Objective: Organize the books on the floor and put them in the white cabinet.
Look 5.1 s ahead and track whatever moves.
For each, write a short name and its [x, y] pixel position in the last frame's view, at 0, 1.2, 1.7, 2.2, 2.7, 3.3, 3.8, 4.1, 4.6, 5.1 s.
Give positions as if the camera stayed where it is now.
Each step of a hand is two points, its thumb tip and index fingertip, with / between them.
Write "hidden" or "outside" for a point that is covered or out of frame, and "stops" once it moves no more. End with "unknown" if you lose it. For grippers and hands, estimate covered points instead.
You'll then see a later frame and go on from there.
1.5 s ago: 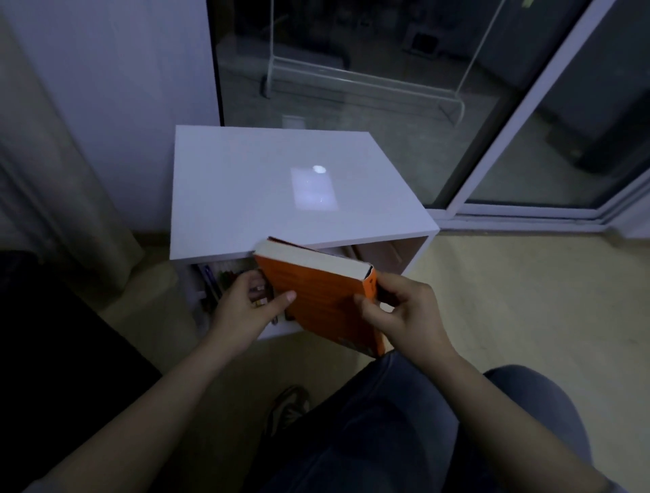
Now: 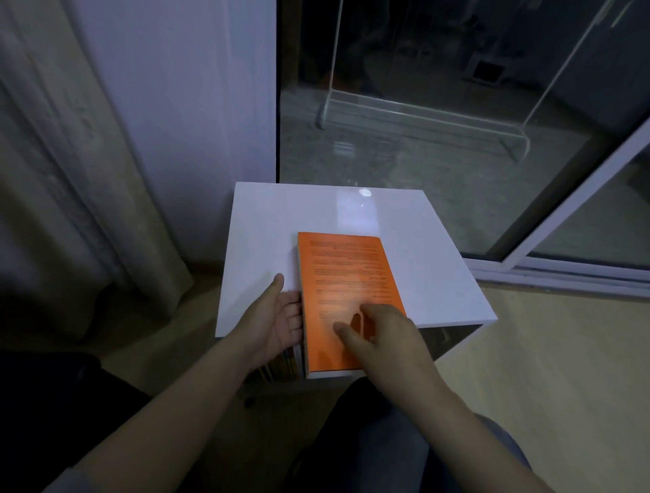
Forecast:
thick orange paperback book: [345, 297] [355, 306] [360, 301] [360, 304] [350, 302] [424, 278] [436, 277] [453, 276] [384, 285] [377, 293]
left hand: [285, 274]/[315, 294] [279, 266]/[315, 300] [278, 266]/[317, 299] [279, 267]/[315, 299] [309, 283]/[325, 296] [408, 242]/[408, 252] [423, 240]/[419, 248] [432, 238]/[426, 247] [374, 251]/[357, 268] [350, 278]/[349, 279]
right hand: [334, 316]/[352, 321] [376, 296]/[376, 306] [400, 289]/[386, 293] [397, 293]/[381, 290] [378, 301]/[377, 286] [478, 260]/[424, 276] [477, 241]/[433, 261] [486, 251]/[449, 258] [420, 255]/[393, 271] [409, 272]/[405, 283]

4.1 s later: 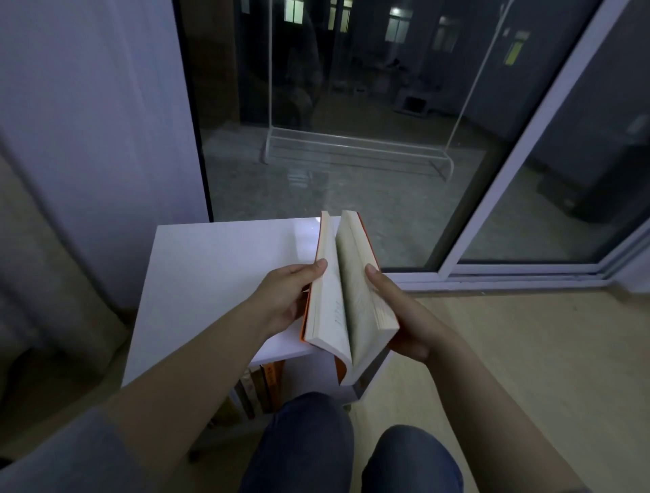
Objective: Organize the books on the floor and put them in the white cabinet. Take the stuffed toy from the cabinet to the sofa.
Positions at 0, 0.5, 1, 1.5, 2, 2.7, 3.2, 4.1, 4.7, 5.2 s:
thick orange paperback book: [345, 295] [288, 312] [289, 319] [367, 336] [364, 412] [335, 394] [307, 375] [283, 379] stops
left hand: [326, 262]/[328, 271] [275, 280]/[269, 298] [261, 309]/[264, 309] [329, 323]/[338, 321] [329, 393]/[333, 389] [294, 405]/[295, 386] [269, 406]/[271, 379] [244, 414]/[250, 394] [257, 422]/[264, 402] [397, 415]/[401, 403]
right hand: [364, 270]/[342, 279] [311, 279]/[298, 296] [315, 296]/[319, 306] [402, 330]/[397, 320] [381, 422]/[395, 404] [346, 402]/[362, 397] [312, 384]/[323, 385] [278, 387]/[282, 375] [288, 400]/[307, 383] [440, 413]/[449, 393]

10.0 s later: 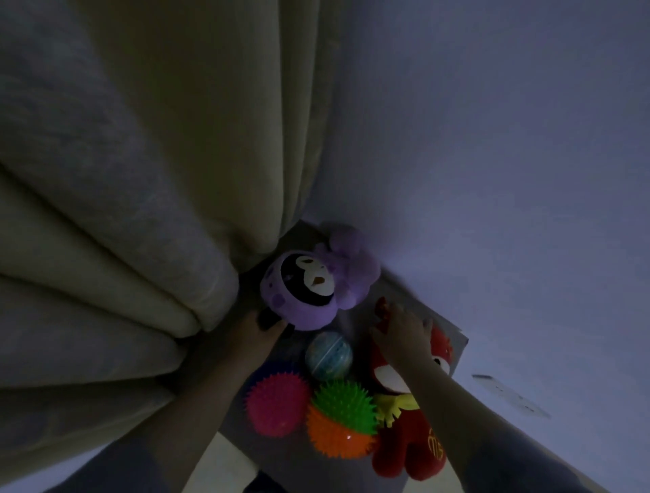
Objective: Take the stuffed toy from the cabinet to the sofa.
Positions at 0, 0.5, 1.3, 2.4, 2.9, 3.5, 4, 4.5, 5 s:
purple plush toy: [318, 282] [338, 298] hidden hidden hidden hidden hidden hidden hidden
red plush fox with yellow scarf: [408, 401] [438, 406] hidden hidden hidden hidden hidden hidden hidden
left hand: [286, 321]/[278, 334] [332, 291]/[333, 305] unknown
right hand: [371, 327]/[386, 307] [451, 328]/[442, 315] unknown

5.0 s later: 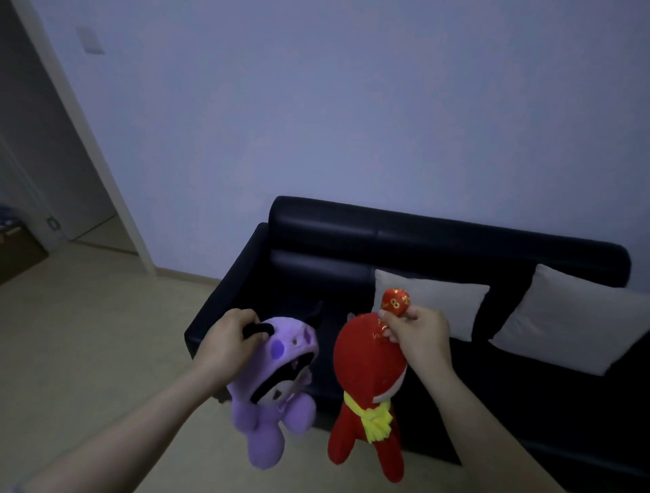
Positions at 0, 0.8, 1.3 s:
purple plush toy: [274, 386] [263, 255] [280, 253]
red plush fox with yellow scarf: [369, 391] [306, 263] [321, 260]
left hand: [263, 330]/[255, 336] [261, 241]/[258, 238] [282, 240]/[281, 243]
right hand: [381, 309]/[384, 324] [327, 250]/[325, 256] [337, 252]/[334, 254]

